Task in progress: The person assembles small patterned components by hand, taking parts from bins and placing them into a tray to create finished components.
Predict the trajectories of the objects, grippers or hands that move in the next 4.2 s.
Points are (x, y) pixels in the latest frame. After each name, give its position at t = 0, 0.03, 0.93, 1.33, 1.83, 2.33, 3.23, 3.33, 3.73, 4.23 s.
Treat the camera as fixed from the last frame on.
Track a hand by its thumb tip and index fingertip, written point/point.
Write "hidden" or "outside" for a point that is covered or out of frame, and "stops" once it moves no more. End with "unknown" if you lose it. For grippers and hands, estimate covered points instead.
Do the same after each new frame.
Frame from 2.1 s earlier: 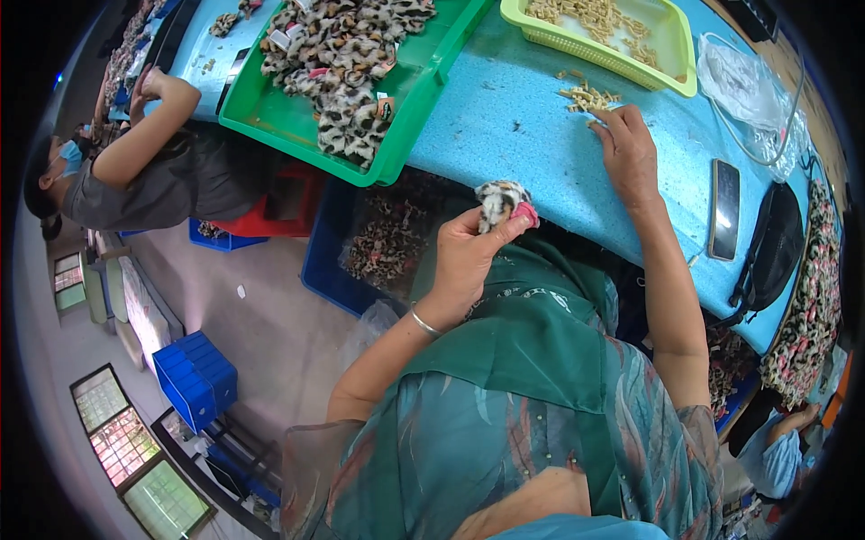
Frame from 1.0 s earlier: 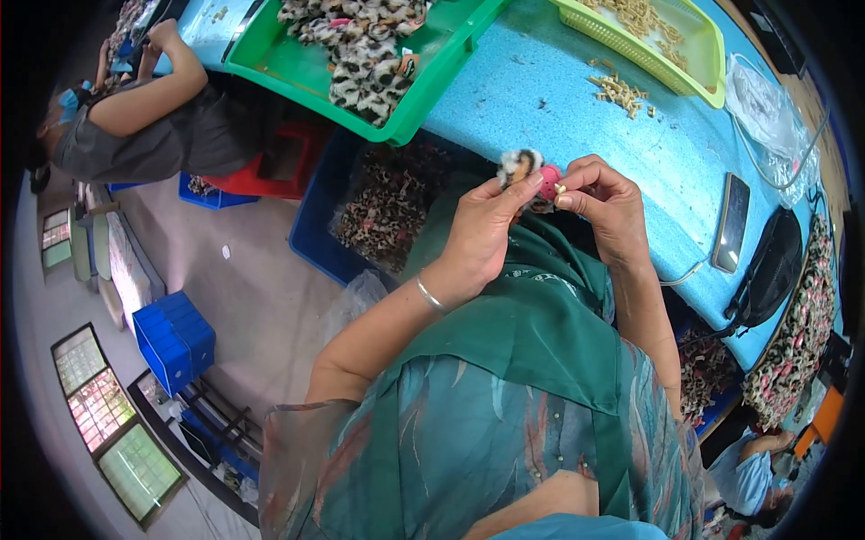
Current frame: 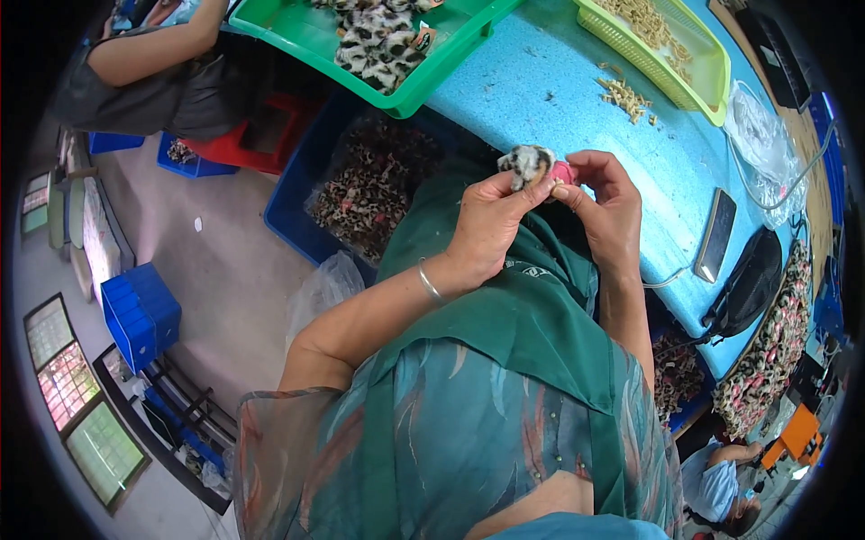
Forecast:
leopard-print plush piece with pink patch: (535, 170) (536, 170) (542, 164) (533, 168) (527, 181) (524, 161) (516, 178) (517, 185) (520, 184) (526, 179)
left hand: (546, 182)/(553, 175) (546, 181)/(554, 175) (548, 177)/(550, 166) (534, 183)/(535, 173) (537, 179)/(540, 168) (537, 174)/(540, 159) (529, 195)/(521, 180) (533, 200)/(526, 186) (539, 191)/(536, 178) (543, 210)/(527, 153)
right hand: (555, 185)/(562, 176) (555, 183)/(562, 173) (554, 187)/(563, 173) (538, 194)/(549, 180) (540, 197)/(550, 181) (534, 192)/(546, 179) (523, 202)/(535, 193) (529, 204)/(539, 193) (552, 185)/(547, 179) (548, 192)/(551, 186)

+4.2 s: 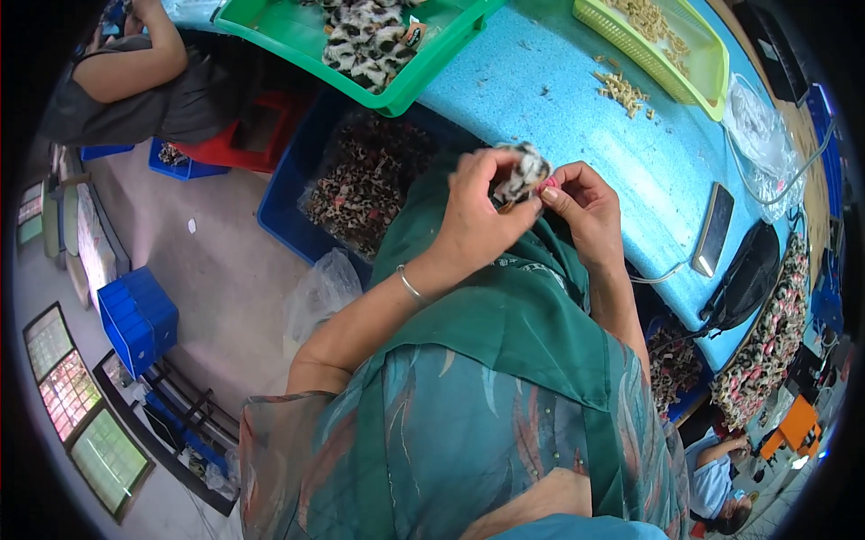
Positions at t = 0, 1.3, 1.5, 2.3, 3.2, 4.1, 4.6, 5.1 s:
leopard-print plush piece with pink patch: (522, 175) (384, 171) (350, 169) hidden hidden hidden hidden hidden
leopard-print plush piece with pink patch: (366, 57) (366, 57) (366, 57) (486, 128) (529, 182) (533, 178) (526, 184) (530, 177)
left hand: (539, 206)/(523, 149) (400, 175)/(393, 168) (364, 165)/(353, 163) (494, 135)/(503, 125) (526, 167)/(533, 167) (547, 191)/(548, 174) (540, 185)/(543, 173) (541, 183)/(545, 166)
right hand: (544, 188)/(548, 182) (474, 29)/(482, 29) (416, 19)/(441, 9) (581, 128)/(579, 110) (556, 188)/(550, 171) (559, 179)/(556, 172) (556, 173)/(552, 180) (550, 170)/(551, 173)

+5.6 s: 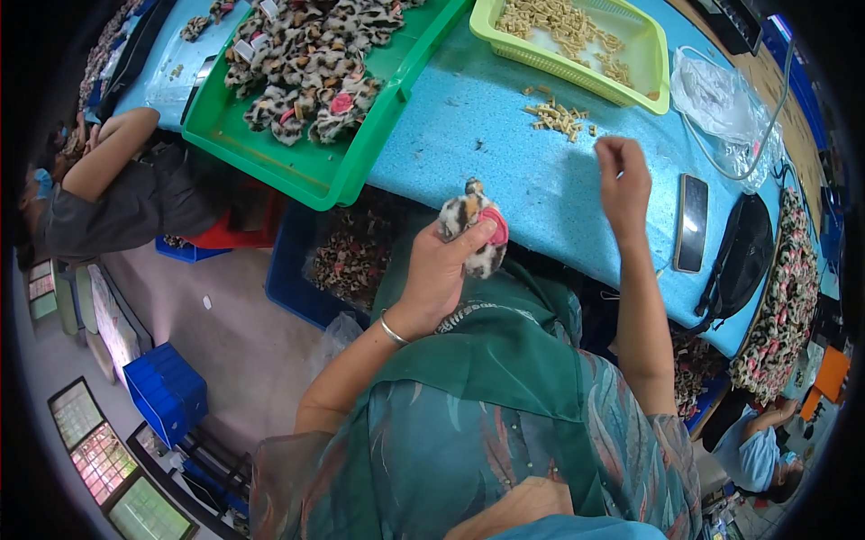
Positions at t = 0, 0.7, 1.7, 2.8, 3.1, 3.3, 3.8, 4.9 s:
left hand: (489, 226)/(492, 213) (489, 226)/(495, 216) (496, 247)/(496, 230) (485, 249)/(481, 242) (477, 249)/(477, 239) (487, 257)/(486, 254) (476, 263)/(479, 248) (478, 256)/(479, 246)
right hand: (601, 146)/(603, 143) (549, 221)/(554, 210) (507, 250)/(512, 238) (495, 252)/(498, 242) (495, 248)/(499, 239) (493, 258)/(499, 248) (493, 263)/(500, 251) (491, 259)/(494, 247)

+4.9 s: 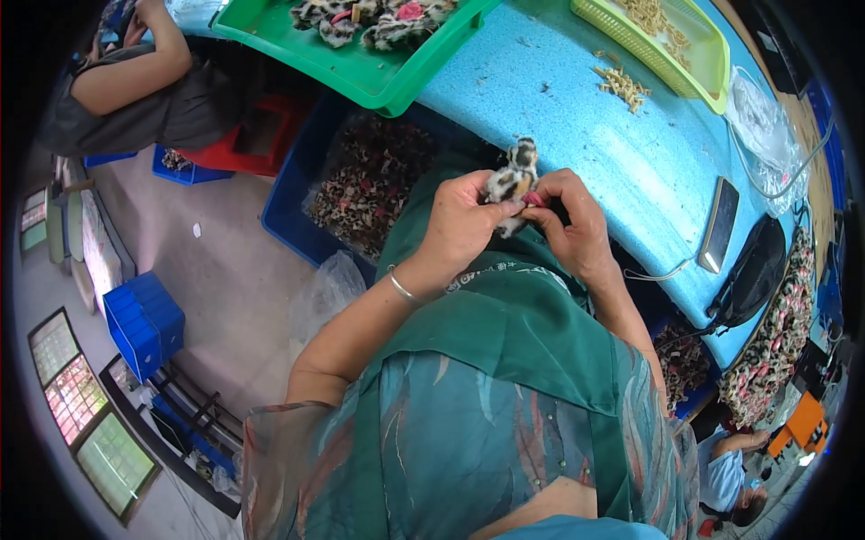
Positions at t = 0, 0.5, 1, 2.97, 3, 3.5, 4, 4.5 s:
leopard-print plush piece with pink patch: (516, 188) (516, 191) (519, 202) (355, 188) (347, 189) hidden hidden hidden
leopard-print plush piece with pink patch: (406, 22) (406, 22) (406, 22) (406, 22) (406, 27) (419, 106) (521, 171) (516, 144)
left hand: (521, 200)/(524, 191) (524, 194)/(530, 181) (537, 200)/(520, 148) (372, 194)/(347, 169) (362, 194)/(334, 170) (409, 130)/(383, 98) (500, 137)/(507, 135) (507, 142)/(500, 147)
right hand: (531, 207)/(539, 194) (537, 200)/(542, 187) (543, 206)/(542, 193) (436, 8)/(441, 0) outside (490, 119)/(461, 99) (526, 170)/(528, 147) (544, 167)/(541, 153)

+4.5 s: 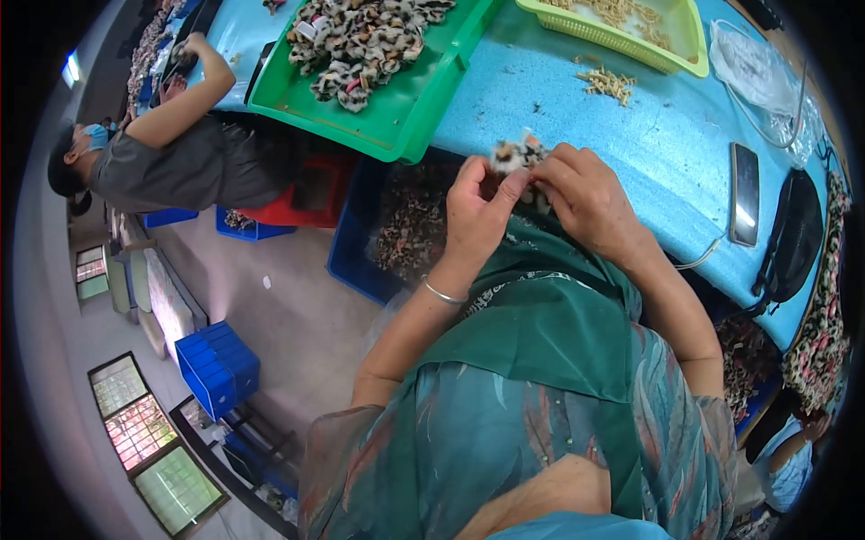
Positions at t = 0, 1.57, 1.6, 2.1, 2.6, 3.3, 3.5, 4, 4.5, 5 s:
leopard-print plush piece with pink patch: (520, 169) (542, 205) (542, 206) (531, 211) (529, 204) (530, 197) (534, 192) (539, 194) (542, 204) (544, 206)
small beige plastic part: hidden hidden hidden hidden hidden hidden hidden (603, 163) (574, 205) (576, 206)
left hand: (515, 168)/(512, 174) (544, 208)/(546, 197) (551, 213)/(552, 201) (526, 196)/(538, 190) (537, 201)/(543, 192) (542, 203)/(543, 183) (546, 200)/(547, 180) (550, 195)/(555, 184) (550, 196)/(558, 188) (557, 198)/(564, 189)
right hand: (551, 183)/(544, 171) (554, 199)/(558, 197) (557, 193)/(561, 194) (548, 210)/(550, 204) (550, 193)/(554, 193) (607, 147)/(611, 145) (626, 109)/(634, 109) (609, 164)/(606, 161) (574, 207)/(575, 202) (577, 210)/(577, 204)

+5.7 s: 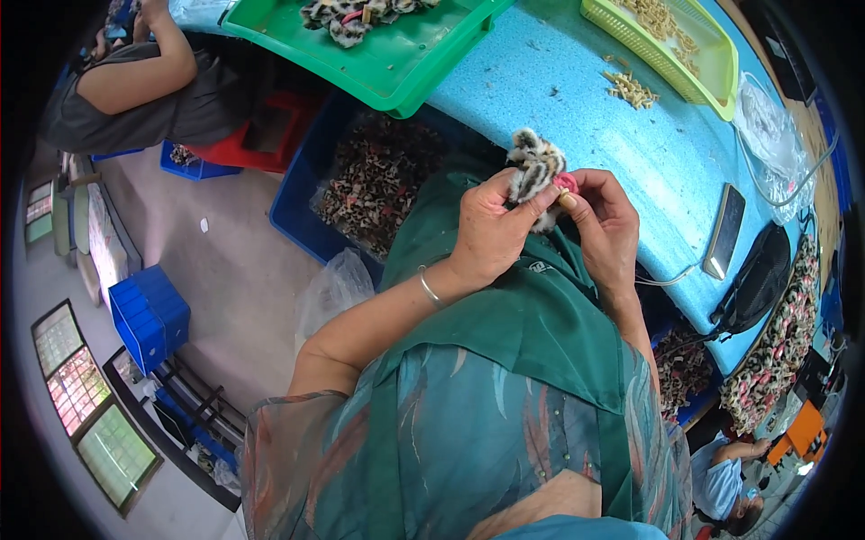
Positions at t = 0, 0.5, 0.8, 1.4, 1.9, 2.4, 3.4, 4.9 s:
leopard-print plush piece with pink patch: (539, 177) (538, 180) (541, 181) (526, 185) (528, 170) (535, 200) (534, 183) (531, 196)
left hand: (554, 189)/(556, 177) (553, 186)/(555, 172) (555, 196)/(554, 184) (541, 189)/(541, 179) (540, 190)/(540, 181) (547, 199)/(551, 185) (538, 204)/(539, 187) (544, 196)/(546, 187)
right hand: (566, 192)/(571, 177) (559, 198)/(563, 189) (556, 197)/(563, 189) (546, 196)/(552, 188) (545, 198)/(558, 184) (555, 206)/(557, 199) (539, 216)/(548, 205) (551, 209)/(553, 198)

